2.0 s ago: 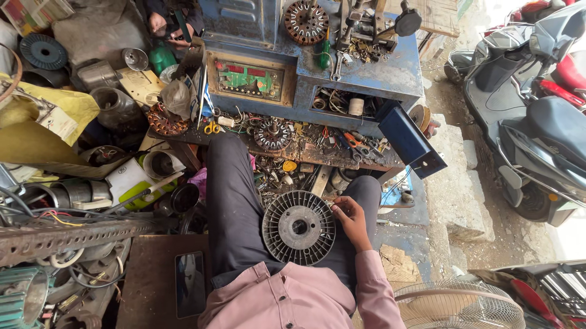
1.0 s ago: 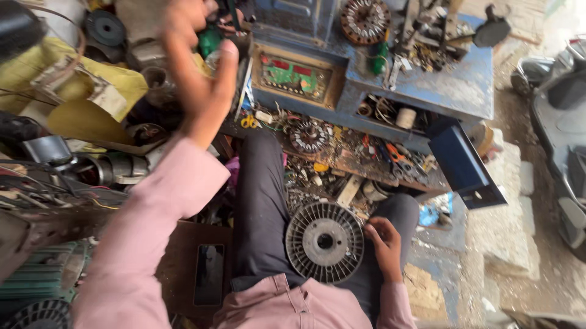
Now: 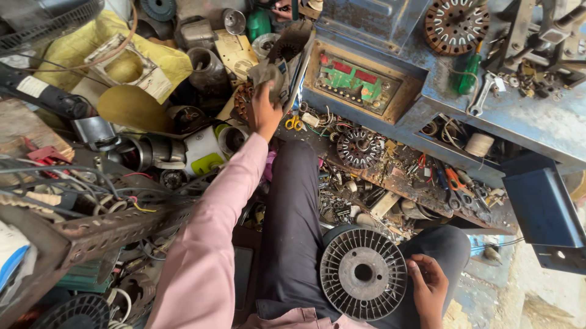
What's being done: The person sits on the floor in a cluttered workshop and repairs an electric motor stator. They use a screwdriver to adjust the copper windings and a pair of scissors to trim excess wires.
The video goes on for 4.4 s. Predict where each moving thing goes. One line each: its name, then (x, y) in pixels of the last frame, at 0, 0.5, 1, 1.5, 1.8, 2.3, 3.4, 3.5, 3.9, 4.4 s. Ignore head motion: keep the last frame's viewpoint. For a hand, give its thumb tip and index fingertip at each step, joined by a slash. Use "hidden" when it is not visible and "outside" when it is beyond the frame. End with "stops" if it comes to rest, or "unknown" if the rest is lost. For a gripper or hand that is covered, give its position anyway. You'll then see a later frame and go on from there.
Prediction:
copper-wound motor stator: (247, 102) (253, 104) (238, 110) (288, 186) (362, 276) (367, 270) hidden hidden (387, 308) (383, 306)
black ribbed plastic spool: (363, 272) (362, 271) (362, 272) (361, 271) (360, 266) (361, 268) (356, 258) (356, 257) (366, 289) (368, 285)
left hand: (283, 88)/(276, 64) (258, 75)/(254, 66) (228, 82)/(226, 76) (284, 188)/(290, 185) (369, 282)/(373, 272) (382, 293)/(386, 278) (397, 259)/(389, 251) (403, 260)/(389, 250) (416, 291)/(400, 273) (405, 270)/(394, 255)
right hand: (410, 257)/(411, 249) (407, 256)/(408, 250) (406, 253)/(406, 247) (411, 253)/(412, 244) (401, 248)/(401, 241) (405, 251)/(400, 245) unknown

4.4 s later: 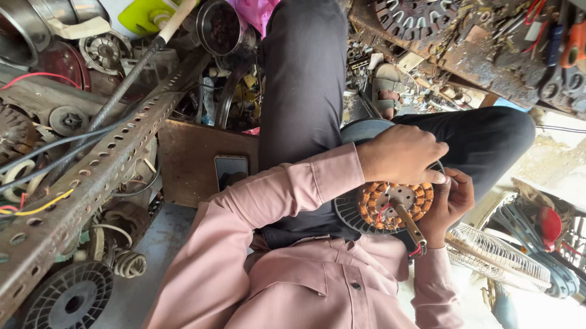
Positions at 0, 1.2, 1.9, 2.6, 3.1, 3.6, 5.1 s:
copper-wound motor stator: (396, 198) (397, 144) (390, 184) (395, 205) (394, 204) (395, 203) (391, 188)
black ribbed plastic spool: (385, 186) (395, 128) (392, 168) (383, 187) stops
left hand: (437, 183)/(426, 159) (406, 139)/(413, 117) (400, 179)/(398, 139) (402, 197)/(394, 158) (401, 196)/(393, 159) (401, 194)/(393, 156) (400, 178)/(395, 143)
right hand: (443, 176)/(443, 173) (443, 119)/(444, 112) (447, 153)/(447, 143) (428, 165)/(428, 158) stops

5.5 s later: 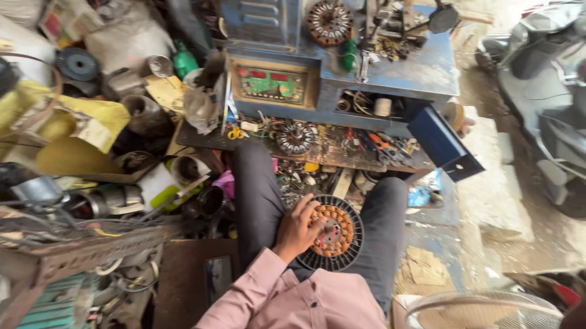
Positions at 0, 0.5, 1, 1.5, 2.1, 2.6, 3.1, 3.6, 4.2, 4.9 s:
copper-wound motor stator: (330, 231) (329, 232) (328, 232) (329, 232) (326, 235) (342, 229) (346, 235) (327, 231) stops
left hand: (327, 217)/(319, 202) (326, 219)/(317, 204) (316, 213)/(312, 204) (311, 215)/(311, 208) (296, 204)/(304, 201) (296, 204)/(305, 202) (300, 205)/(306, 201) (301, 204)/(307, 202) (312, 215)/(310, 211) (308, 228)/(303, 216)

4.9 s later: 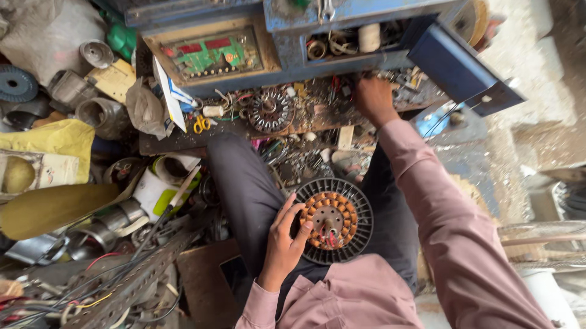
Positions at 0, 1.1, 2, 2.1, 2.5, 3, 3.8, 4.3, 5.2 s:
copper-wound motor stator: (328, 220) (326, 213) (323, 227) (320, 245) (303, 293) (326, 237) (337, 221) (335, 217) (327, 223)
black ribbed plastic spool: (329, 220) (328, 209) (329, 216) (324, 229) (307, 271) (330, 225) (338, 221) (337, 218) (328, 223)
blue-handled screwdriver: hidden hidden hidden hidden hidden hidden (369, 152) (448, 205) (374, 224)
left hand: (309, 220)/(301, 205) (308, 198)/(298, 179) (304, 212)/(294, 199) (300, 229)/(289, 213) (276, 281)/(268, 254) (304, 223)/(294, 209) (319, 198)/(310, 185) (317, 194)/(311, 180) (314, 218)/(303, 189)
right hand: (351, 86)/(354, 76) (354, 153)/(354, 149) (338, 168)/(341, 165) (338, 170)/(342, 167) (338, 166)/(342, 164) (340, 159)/(345, 157) (367, 158)/(365, 149) (461, 193)/(440, 199) (372, 230)/(361, 203)

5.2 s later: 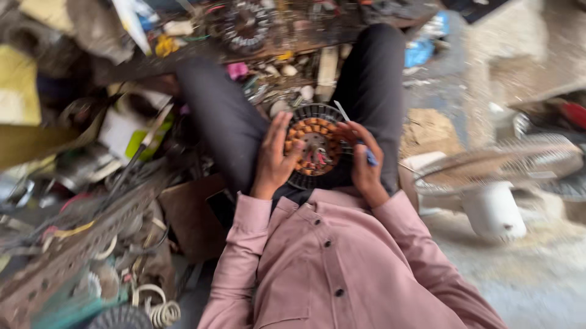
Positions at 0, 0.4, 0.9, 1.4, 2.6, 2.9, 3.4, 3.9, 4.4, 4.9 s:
blue-handled screwdriver: (361, 143) (359, 138) (386, 145) (379, 161) (358, 132) stops
left hand: (301, 141)/(288, 113) (298, 126)/(289, 101) (324, 175)/(310, 123) (320, 159)/(311, 125) (322, 165)/(322, 161) (323, 166)/(323, 164) (324, 167)/(325, 167) (323, 168)/(325, 167) (322, 167)/(323, 164) (322, 165)/(322, 162)
right hand: (359, 147)/(348, 125) (352, 139)/(350, 123) (378, 143)/(371, 143) (368, 159)/(360, 160) (334, 168)/(341, 171) (333, 165)/(333, 170) (334, 173)/(340, 174) (336, 173)/(335, 177) (333, 172)/(338, 174) (332, 168)/(332, 172)

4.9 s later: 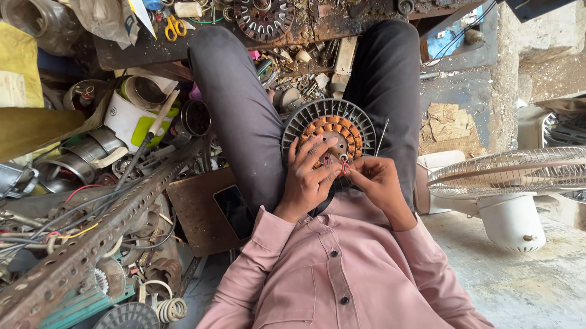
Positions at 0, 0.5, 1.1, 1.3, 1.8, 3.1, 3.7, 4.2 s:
left hand: (339, 170)/(339, 167) (338, 168)/(337, 165) (346, 167)/(341, 165) (346, 165)/(340, 168) (345, 164)/(338, 168) (332, 171)/(329, 166) (330, 170)/(329, 164) (321, 165)/(324, 159)
right hand: (348, 170)/(348, 174) (346, 171)/(348, 163) (354, 165)/(356, 161) (352, 165)/(356, 160) (365, 162)/(367, 162) (352, 170)/(354, 164) (355, 169)/(357, 163) (358, 169)/(359, 165)

